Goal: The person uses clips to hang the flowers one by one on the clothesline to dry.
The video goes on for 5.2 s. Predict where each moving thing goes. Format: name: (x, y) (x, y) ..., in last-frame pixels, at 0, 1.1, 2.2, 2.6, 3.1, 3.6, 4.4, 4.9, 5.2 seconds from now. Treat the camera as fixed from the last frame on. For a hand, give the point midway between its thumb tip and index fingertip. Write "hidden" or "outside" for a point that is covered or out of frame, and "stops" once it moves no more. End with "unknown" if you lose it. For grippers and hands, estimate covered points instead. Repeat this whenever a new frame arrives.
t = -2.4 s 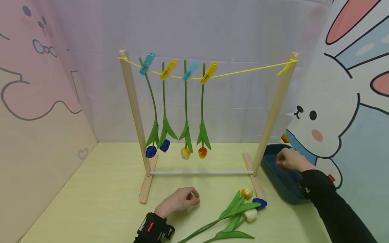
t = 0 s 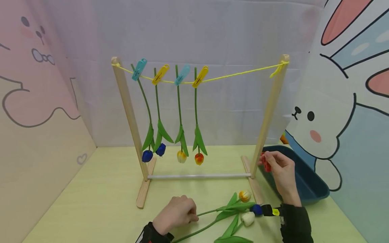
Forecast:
red clothespin: (266, 163) (271, 161) (271, 160) (271, 160) (270, 157) (269, 154) (255, 114) (240, 87) (235, 75)
blue tulip: (219, 210) (214, 179) (204, 166) (197, 165) (195, 173) (195, 174) (213, 135) (219, 123) (218, 118)
left hand: (197, 221) (190, 188) (179, 169) (176, 167) (171, 167) (174, 163) (209, 130) (217, 115) (219, 109)
right hand: (262, 156) (269, 152) (270, 152) (270, 152) (269, 149) (268, 148) (257, 111) (242, 83) (239, 69)

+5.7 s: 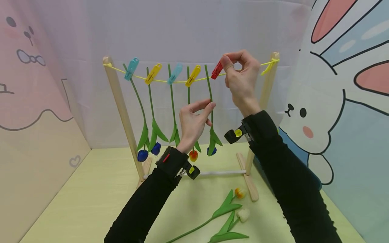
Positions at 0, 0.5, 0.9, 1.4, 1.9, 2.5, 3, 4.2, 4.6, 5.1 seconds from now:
left hand: (213, 103) (213, 102) (212, 102) (210, 110) (205, 181) (198, 202) (197, 204) stops
right hand: (222, 57) (218, 58) (215, 62) (223, 67) (275, 122) (270, 155) (269, 163) (273, 172) (276, 174) (268, 161)

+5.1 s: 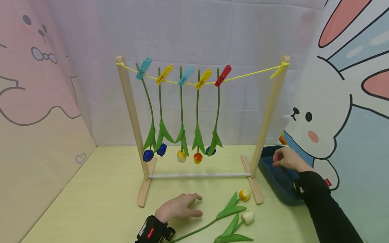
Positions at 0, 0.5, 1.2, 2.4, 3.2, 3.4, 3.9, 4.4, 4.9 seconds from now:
purple clothespin: (279, 162) (267, 160) (275, 161) (272, 159) (273, 157) (275, 157) (278, 154) stops
yellow and white tulip: (215, 220) (215, 220) (215, 220) (212, 217) (209, 204) (207, 192) (212, 174) (206, 164) (212, 146)
left hand: (202, 207) (203, 214) (205, 218) (199, 225) (198, 211) (198, 197) (202, 179) (199, 162) (209, 145)
right hand: (273, 164) (264, 153) (275, 155) (272, 151) (275, 150) (276, 151) (278, 150) (280, 150) (280, 148)

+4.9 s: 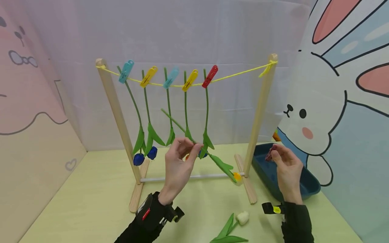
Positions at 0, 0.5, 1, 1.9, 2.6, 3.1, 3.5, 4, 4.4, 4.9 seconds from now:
purple clothespin: (270, 154) (268, 127) (258, 91) (235, 70) (231, 73) stops
yellow and white tulip: (202, 148) (217, 137) (225, 123) (226, 114) stops
left hand: (198, 148) (215, 135) (224, 124) (227, 112) (226, 111) (223, 116) (222, 177) (206, 207) stops
right hand: (272, 148) (273, 125) (266, 87) (241, 59) (237, 61) (242, 63) (283, 110) (277, 155) (273, 157) (271, 166)

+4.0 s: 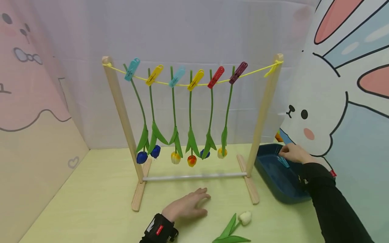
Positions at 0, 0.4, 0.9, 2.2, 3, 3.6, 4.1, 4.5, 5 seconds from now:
light blue clothespin: (283, 162) hidden hidden (282, 143) (275, 153) (274, 150) (276, 152) stops
right hand: (280, 155) (275, 157) (273, 166) (277, 144) (268, 149) (270, 150) (272, 146) stops

